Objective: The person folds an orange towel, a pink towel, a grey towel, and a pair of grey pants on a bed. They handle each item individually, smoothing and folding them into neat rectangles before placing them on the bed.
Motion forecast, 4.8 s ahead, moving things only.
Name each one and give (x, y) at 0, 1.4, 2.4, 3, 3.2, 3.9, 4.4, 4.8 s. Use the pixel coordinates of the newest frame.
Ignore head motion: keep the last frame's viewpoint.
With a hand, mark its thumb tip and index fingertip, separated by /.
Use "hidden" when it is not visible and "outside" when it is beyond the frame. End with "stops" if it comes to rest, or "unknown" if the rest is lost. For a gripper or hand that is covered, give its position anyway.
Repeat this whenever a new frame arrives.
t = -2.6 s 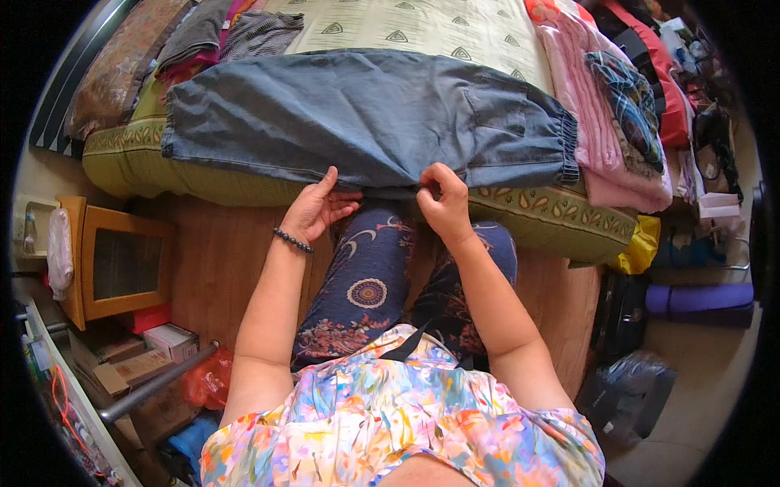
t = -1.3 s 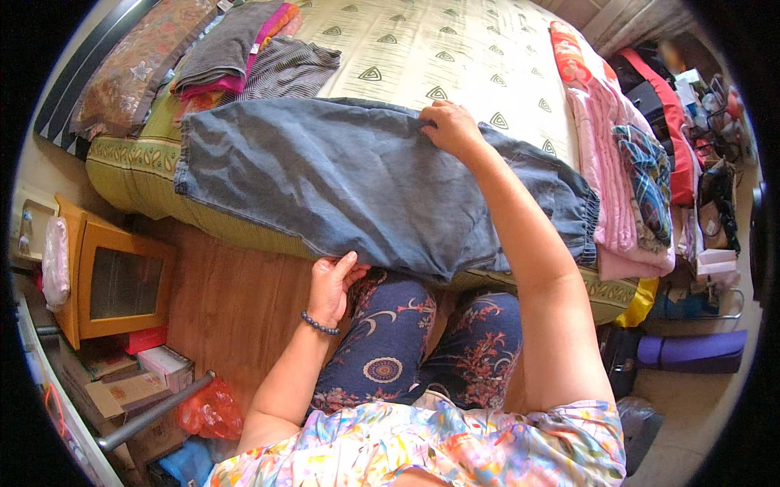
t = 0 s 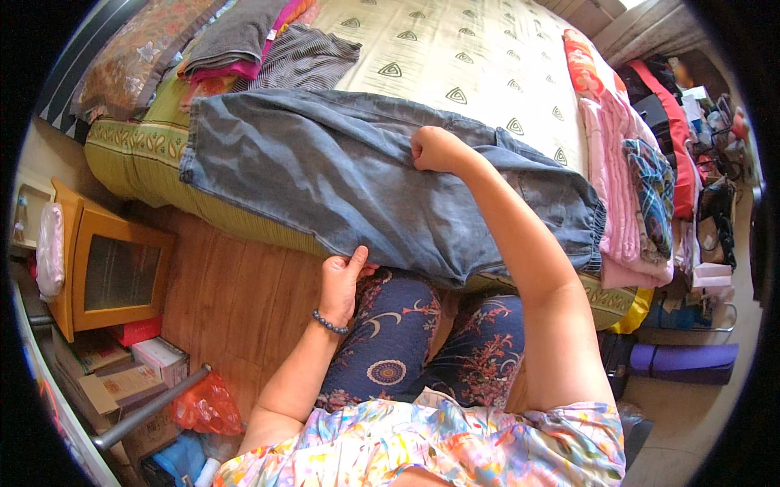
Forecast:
grey-blue denim pants: (392, 185) (382, 182) (550, 136) (627, 373) (645, 412) (621, 361) (575, 373) (580, 380)
left hand: (365, 247)/(371, 256) (343, 247)/(349, 244) outside unknown
right hand: (419, 161)/(421, 156) (413, 114)/(431, 101) (718, 83)/(692, 56) unknown

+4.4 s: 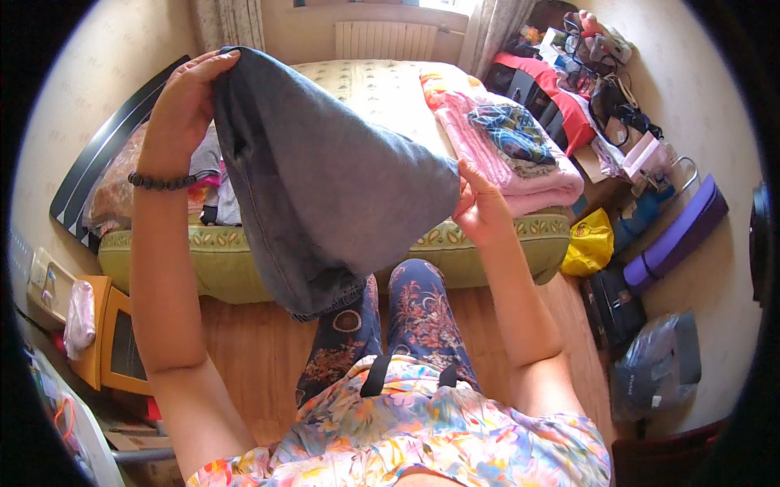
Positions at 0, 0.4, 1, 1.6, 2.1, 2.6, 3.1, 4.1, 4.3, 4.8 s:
grey-blue denim pants: (327, 180) (324, 178) (326, 185) (321, 181) (369, 150) (366, 147) (368, 134) (365, 202) stops
left hand: (234, 56)/(245, 56) (233, 57)/(243, 58) (243, 62)/(254, 64) (236, 56)/(247, 56) (210, 60)/(228, 58) (214, 61)/(230, 61) (226, 51)/(230, 47) (316, 254)/(320, 248) (317, 251)/(320, 246) (317, 262)/(321, 258)
right hand: (461, 167)/(452, 163) (448, 165)/(444, 157) (444, 170)/(444, 169) (444, 172)/(434, 169) (521, 67)/(517, 73) (518, 55)/(519, 54) (511, 39)/(509, 38) (434, 235)/(436, 230) (438, 233)/(440, 227) (446, 233)/(449, 224)

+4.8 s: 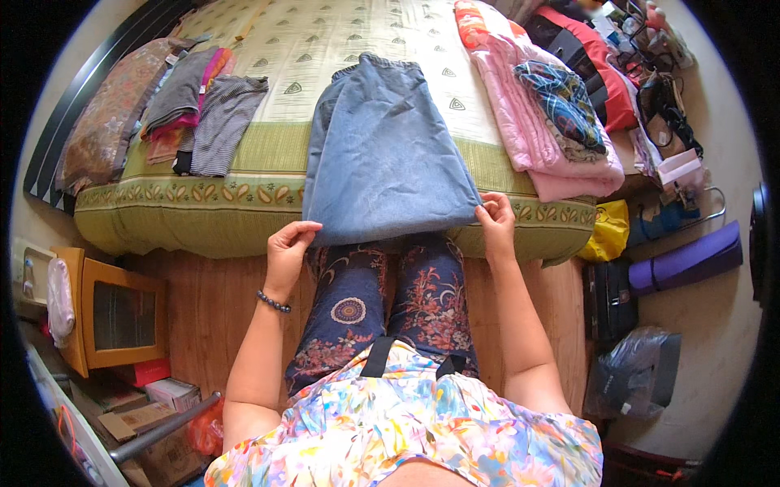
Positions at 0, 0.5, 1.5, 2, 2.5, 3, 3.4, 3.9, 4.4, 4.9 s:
grey-blue denim pants: (385, 158) (385, 163) (382, 214) (384, 215) (386, 211) (381, 209) (385, 209) stops
left hand: (314, 232)/(320, 227) (319, 239)/(317, 230) (305, 239)/(309, 241) (320, 222)/(328, 223) (315, 228)/(323, 230) (307, 206)/(320, 210) (310, 196)/(329, 199) (294, 202)/(315, 204) (312, 197)/(315, 194) (307, 189)/(308, 184)
right hand: (475, 208)/(480, 198) (458, 223)/(457, 214) (459, 230)/(463, 225) (450, 202)/(444, 205) (448, 203)/(454, 201) (439, 210)/(445, 211) (442, 212)/(447, 220) (456, 212)/(458, 215) (460, 197)/(454, 201) (468, 197)/(462, 203)

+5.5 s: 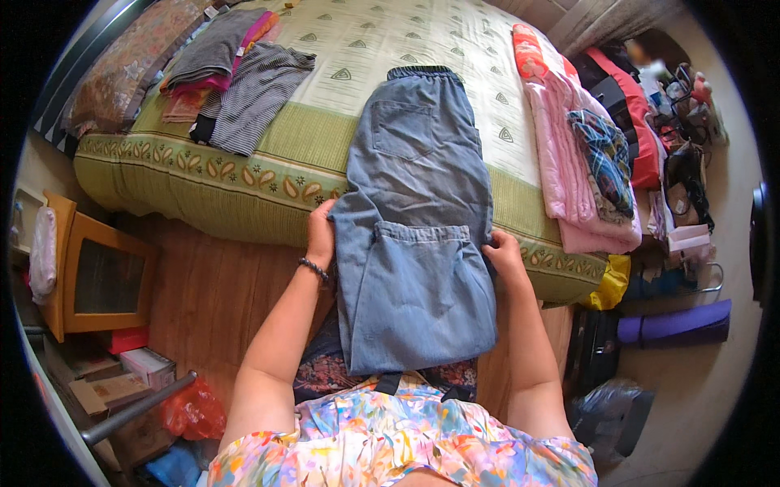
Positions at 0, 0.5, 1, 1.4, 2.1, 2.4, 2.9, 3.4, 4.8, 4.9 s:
grey-blue denim pants: (418, 222) (421, 195) (404, 226) (402, 225) (411, 201) (419, 226) (419, 226) (415, 217) (409, 224) (407, 225)
left hand: (340, 207)/(351, 205) (347, 224)/(344, 218) (350, 228)/(343, 224) (363, 218)/(358, 200) (383, 228)/(377, 226) (380, 226)/(372, 219) (388, 214)/(388, 197) (380, 184)/(388, 192) (331, 203)/(341, 204) (324, 204)/(335, 203)
right hand: (483, 246)/(486, 244) (371, 194)/(350, 183) (408, 191)/(402, 190) (402, 192)/(396, 189) (402, 211)/(413, 210) (439, 210)/(433, 216) (441, 202)/(435, 215) (449, 181)/(439, 189) (469, 230)/(471, 229) (467, 227)/(471, 226)

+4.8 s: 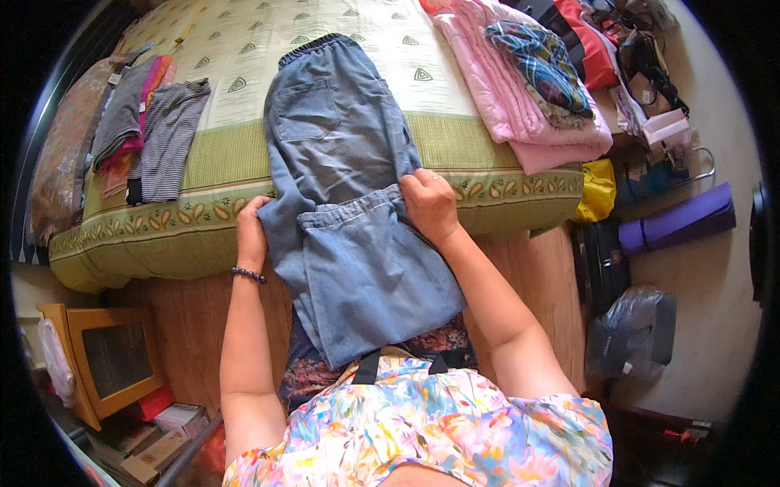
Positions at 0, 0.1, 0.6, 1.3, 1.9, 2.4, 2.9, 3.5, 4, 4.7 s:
grey-blue denim pants: (351, 201) (349, 203) (353, 199) (391, 80) (470, 56) (458, 171) (608, 315) (502, 238) (319, 120) (326, 122)
right hand: (408, 187)/(409, 185) (405, 185)/(408, 182) (413, 185)/(414, 189) outside unknown

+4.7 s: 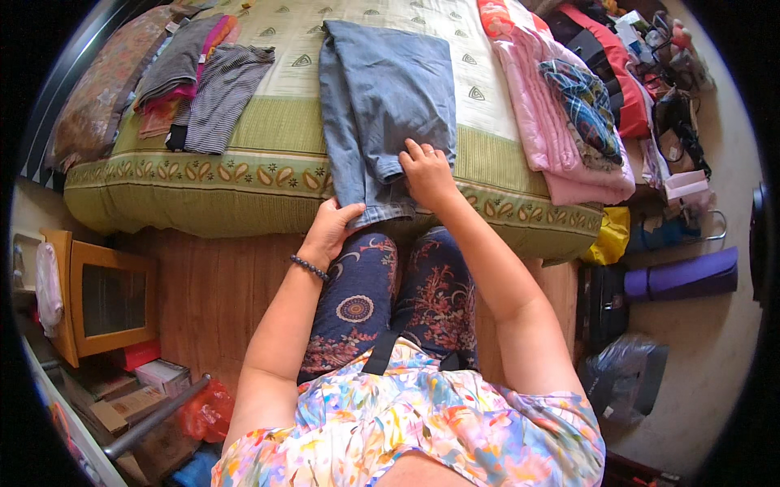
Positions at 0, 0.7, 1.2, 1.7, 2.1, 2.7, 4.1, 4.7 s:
grey-blue denim pants: (385, 116) (388, 107) (389, 95) (479, 61) (394, 81) (343, 160) (351, 139) (321, 138)
left hand: (363, 201)/(364, 196) (352, 192)/(374, 187) (367, 170)/(387, 168) (363, 104)/(353, 110) (142, 96)/(133, 82) (223, 100)/(222, 73) (290, 69)/(289, 58) (396, 118)/(378, 88)
right hand: (409, 176)/(406, 158) (392, 202)/(382, 178) (447, 161)/(428, 134) (605, 26)/(590, 10) (671, 54)/(661, 48) (523, 163)/(519, 159) (507, 137)/(521, 136) (520, 174)/(519, 159)

